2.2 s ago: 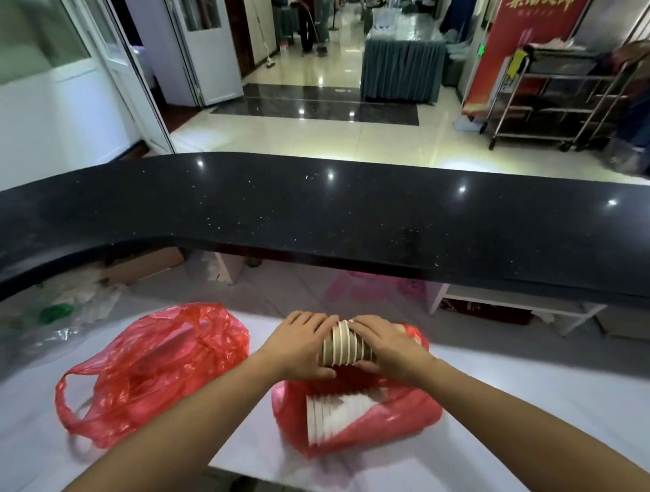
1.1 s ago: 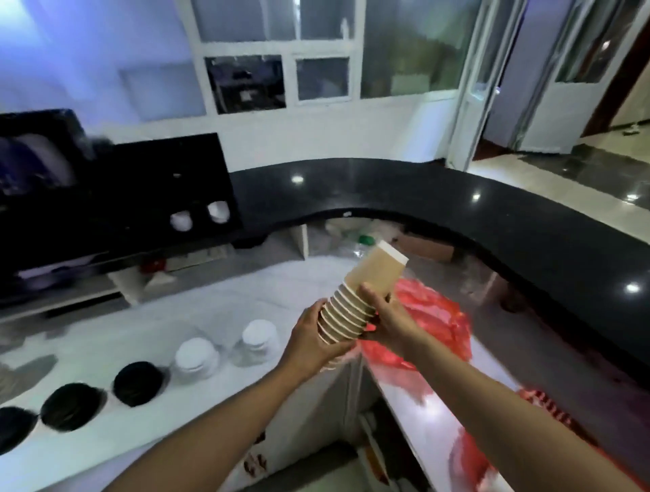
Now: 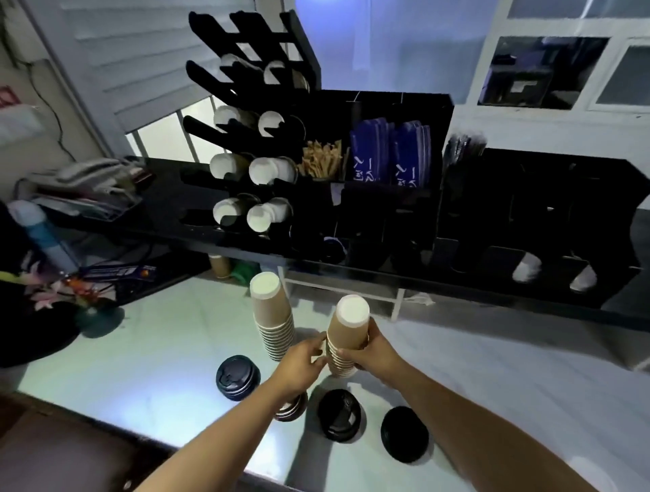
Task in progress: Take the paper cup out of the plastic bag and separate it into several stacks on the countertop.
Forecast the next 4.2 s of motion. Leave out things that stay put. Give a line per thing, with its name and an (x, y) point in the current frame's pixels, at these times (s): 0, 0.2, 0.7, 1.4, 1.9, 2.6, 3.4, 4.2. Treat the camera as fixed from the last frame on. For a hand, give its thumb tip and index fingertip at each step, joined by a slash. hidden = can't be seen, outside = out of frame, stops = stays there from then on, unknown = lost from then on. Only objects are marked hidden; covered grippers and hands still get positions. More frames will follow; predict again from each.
stack of tan paper cups: (346, 336) (339, 330) (354, 354) stops
left hand: (325, 360)/(333, 334) (320, 367)/(330, 338) (377, 389)/(371, 385) outside unknown
right hand: (338, 356)/(355, 317) (335, 354)/(352, 319) (411, 379)/(412, 367) unknown

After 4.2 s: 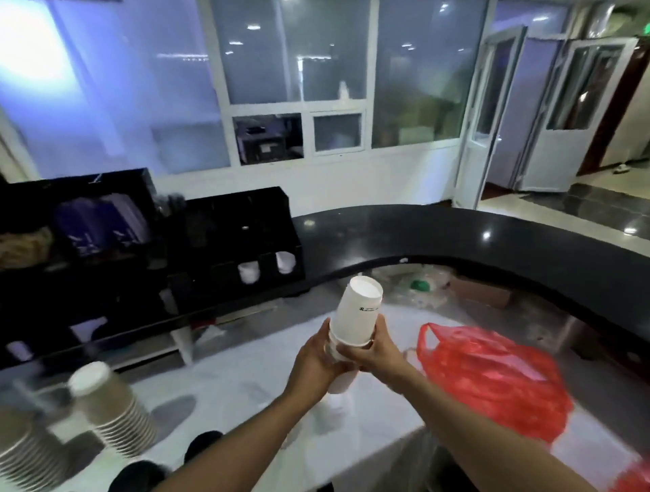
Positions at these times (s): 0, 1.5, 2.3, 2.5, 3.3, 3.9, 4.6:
stack of white paper cups: (352, 330) (205, 372) hidden hidden hidden hidden hidden
red plastic bag: (632, 479) (632, 479) (632, 479) (632, 479) outside outside outside
left hand: (361, 360)/(344, 320) (216, 415)/(213, 419) (619, 457)/(618, 456) outside outside (643, 488)/outside outside
right hand: (337, 352)/(361, 316) (250, 387)/(255, 375) outside outside outside outside outside

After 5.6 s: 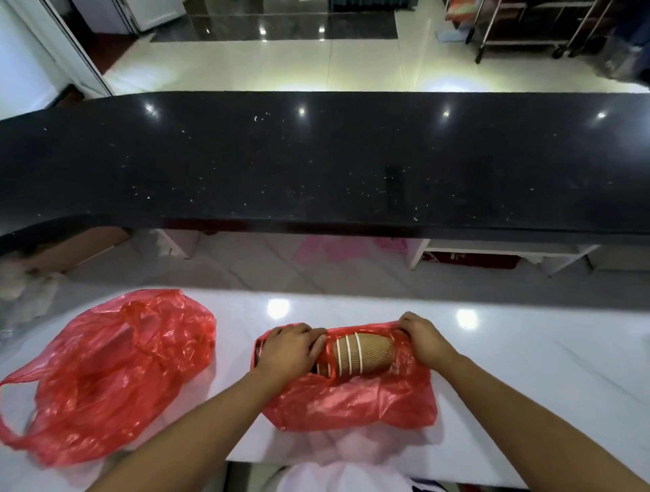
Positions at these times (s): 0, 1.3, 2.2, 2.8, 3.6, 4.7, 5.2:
stack of black paper cups: (289, 357) (294, 359) (283, 304) (334, 323) (364, 451) hidden outside
stack of brown ribbed paper cups: (361, 354) (360, 363) (354, 312) (408, 320) (462, 393) hidden hidden
red plastic bag: (347, 383) (352, 390) (324, 333) (325, 329) (345, 391) hidden hidden
left hand: (322, 335)/(324, 328) (327, 332)/(322, 335) (296, 339)/(298, 338) (284, 374)/(289, 332) (358, 392)/(344, 339) outside outside
right hand: (400, 331)/(393, 334) (370, 377)/(365, 335) (370, 329)/(365, 294) (422, 331)/(412, 302) (476, 377)/(476, 313) unknown

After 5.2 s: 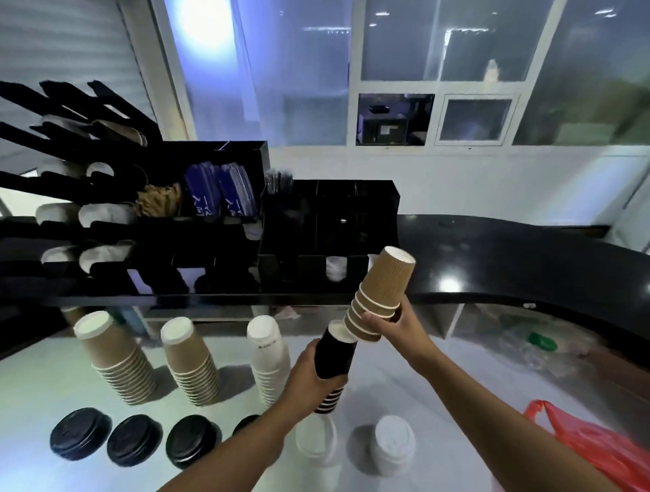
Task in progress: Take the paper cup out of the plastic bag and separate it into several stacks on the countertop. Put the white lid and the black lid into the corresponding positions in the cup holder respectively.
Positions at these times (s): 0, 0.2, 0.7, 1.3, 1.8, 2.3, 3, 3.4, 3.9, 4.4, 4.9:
stack of brown ribbed paper cups: (380, 293) (386, 304) (386, 352) (380, 362) stops
stack of white lids: (393, 443) (393, 443) (393, 443) (393, 443) (393, 443) (394, 444) (414, 345) (385, 262) (380, 226) (375, 237) (375, 250)
left hand: (349, 379)/(330, 340) (344, 374)/(325, 340) (346, 385)/(324, 353) (325, 405)/(314, 389) (376, 443)/(376, 416) (385, 431)/(380, 416) (414, 374)/(414, 328) (387, 286)/(386, 247) (381, 244)/(377, 208) (362, 267)/(365, 254) (355, 274)/(362, 255)
right hand: (362, 318)/(379, 290) (371, 331)/(387, 303) (375, 388)/(393, 363) (383, 400)/(401, 375) (399, 435)/(415, 416) (404, 439)/(409, 436) (434, 338)/(439, 332) (395, 289)/(395, 253) (381, 251)/(386, 214) (379, 267)/(382, 233) (378, 275)/(382, 253)

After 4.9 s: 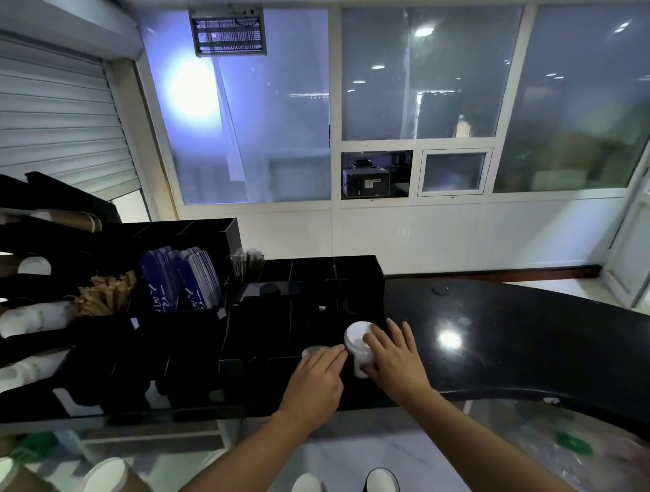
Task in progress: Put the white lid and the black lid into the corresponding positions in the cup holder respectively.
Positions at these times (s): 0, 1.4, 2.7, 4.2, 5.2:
stack of white lids: outside outside outside (341, 380) (315, 348)
left hand: (337, 380)/(345, 354) (334, 377)/(344, 348) outside (297, 406)/(300, 393) (281, 391)/(284, 354)
right hand: (366, 374)/(369, 345) (357, 356)/(352, 331) outside (336, 419)/(342, 366) (325, 390)/(328, 358)

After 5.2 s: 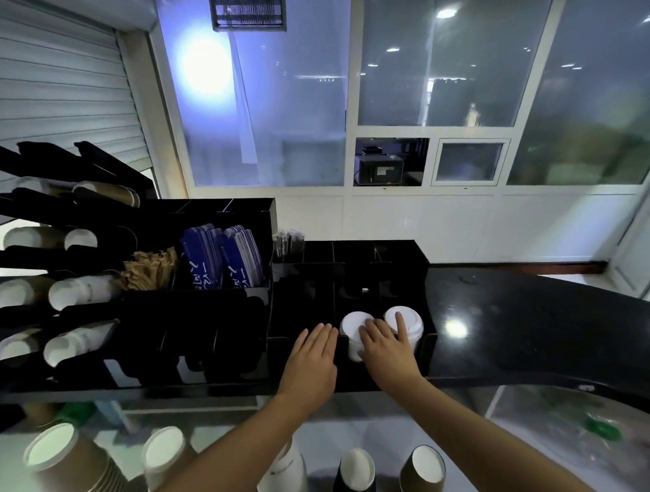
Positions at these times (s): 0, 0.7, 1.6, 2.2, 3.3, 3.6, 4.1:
left hand: (328, 369)/(330, 334) (331, 371)/(332, 335) (334, 359)/(335, 321) (331, 363)/(333, 328) (338, 386)/(341, 352) (323, 488)/(330, 472) outside
right hand: (367, 370)/(370, 340) (373, 354)/(354, 329) (370, 379)/(365, 344) (352, 346)/(348, 311) (366, 370)/(365, 363) (354, 453)/(358, 460) outside

